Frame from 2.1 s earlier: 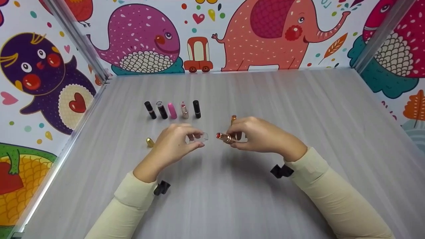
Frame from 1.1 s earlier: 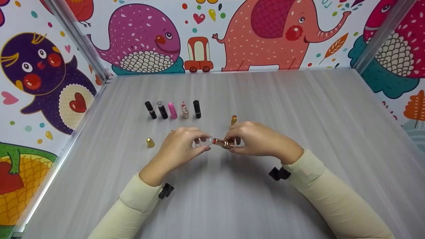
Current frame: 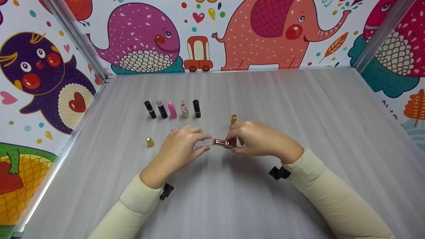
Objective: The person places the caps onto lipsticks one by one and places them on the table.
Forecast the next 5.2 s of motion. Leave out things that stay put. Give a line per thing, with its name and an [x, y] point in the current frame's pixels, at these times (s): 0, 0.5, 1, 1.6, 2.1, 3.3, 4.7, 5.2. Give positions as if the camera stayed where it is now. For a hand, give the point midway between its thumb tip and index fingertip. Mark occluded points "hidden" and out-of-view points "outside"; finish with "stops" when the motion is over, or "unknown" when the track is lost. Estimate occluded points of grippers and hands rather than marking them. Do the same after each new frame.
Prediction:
clear lipstick cap: [205, 142] [205, 142] [200, 134] [201, 133] [207, 135] [211, 138] [212, 135] [212, 132]
red lipstick in rose-gold tube: [224, 143] [224, 143] [225, 141] [225, 141] [225, 139] [221, 139] [221, 135] [221, 132]
left hand: [210, 147] [210, 146] [207, 134] [205, 137] [209, 138] [213, 143] [214, 140] [213, 136]
right hand: [230, 152] [231, 150] [230, 148] [231, 148] [231, 146] [224, 146] [222, 141] [221, 140]

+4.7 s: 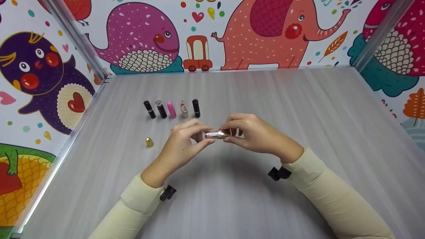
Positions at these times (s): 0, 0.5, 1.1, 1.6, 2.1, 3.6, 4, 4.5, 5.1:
clear lipstick cap: [212, 135] [212, 132] [208, 128] [207, 123] [207, 106] stops
red lipstick in rose-gold tube: [220, 135] [221, 132] [214, 130] [210, 126] [209, 111] stops
left hand: [214, 139] [213, 135] [209, 131] [209, 124] [209, 110] [211, 107] [210, 107] [210, 107] [207, 97]
right hand: [222, 140] [221, 139] [232, 122] [242, 114] [249, 110] [247, 116] [248, 114] [248, 116] [248, 111]

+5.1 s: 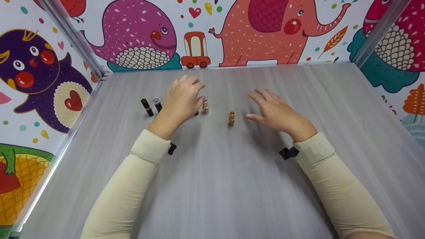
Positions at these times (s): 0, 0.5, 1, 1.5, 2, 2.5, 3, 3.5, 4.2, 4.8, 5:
orange lipstick in gold tube: [231, 119] [231, 119] [231, 119] [231, 119] [231, 119] [232, 119] [231, 119] [230, 120] [233, 121] [247, 114] [246, 114]
left hand: [204, 95] [167, 110] [150, 141] [146, 143] stops
right hand: [246, 109] [247, 109] [246, 111] [246, 111] [236, 114] [231, 120] [231, 123] [228, 126] [231, 128] [246, 122] [247, 122]

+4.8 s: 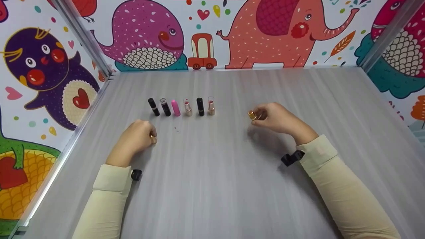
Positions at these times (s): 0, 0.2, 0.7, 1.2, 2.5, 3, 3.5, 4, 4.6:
gold lipstick cap: [153, 139] [153, 139] [153, 139] [182, 117] [217, 115] [223, 120] [226, 123] [228, 127] [231, 128]
orange lipstick in gold tube: [253, 116] [253, 115] [249, 118] [248, 119] [241, 123] [240, 124] [240, 126] [240, 128] [240, 130]
left hand: [152, 142] [153, 142] [154, 142] [185, 121] [217, 119] [224, 124] [226, 126] [230, 131] [230, 132]
right hand: [251, 124] [253, 124] [251, 127] [249, 127] [242, 132] [241, 133] [240, 135] [238, 136] [237, 136]

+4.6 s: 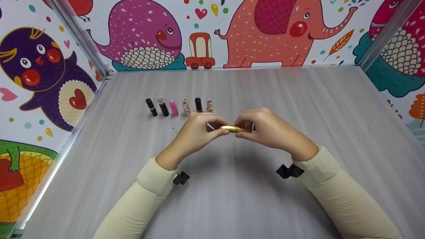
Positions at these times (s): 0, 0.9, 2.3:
gold lipstick cap: [229, 129] [227, 129] [235, 112]
orange lipstick in gold tube: [239, 130] [234, 130] [237, 120]
left hand: [229, 133] [230, 133] [188, 116]
right hand: [235, 136] [230, 137] [235, 122]

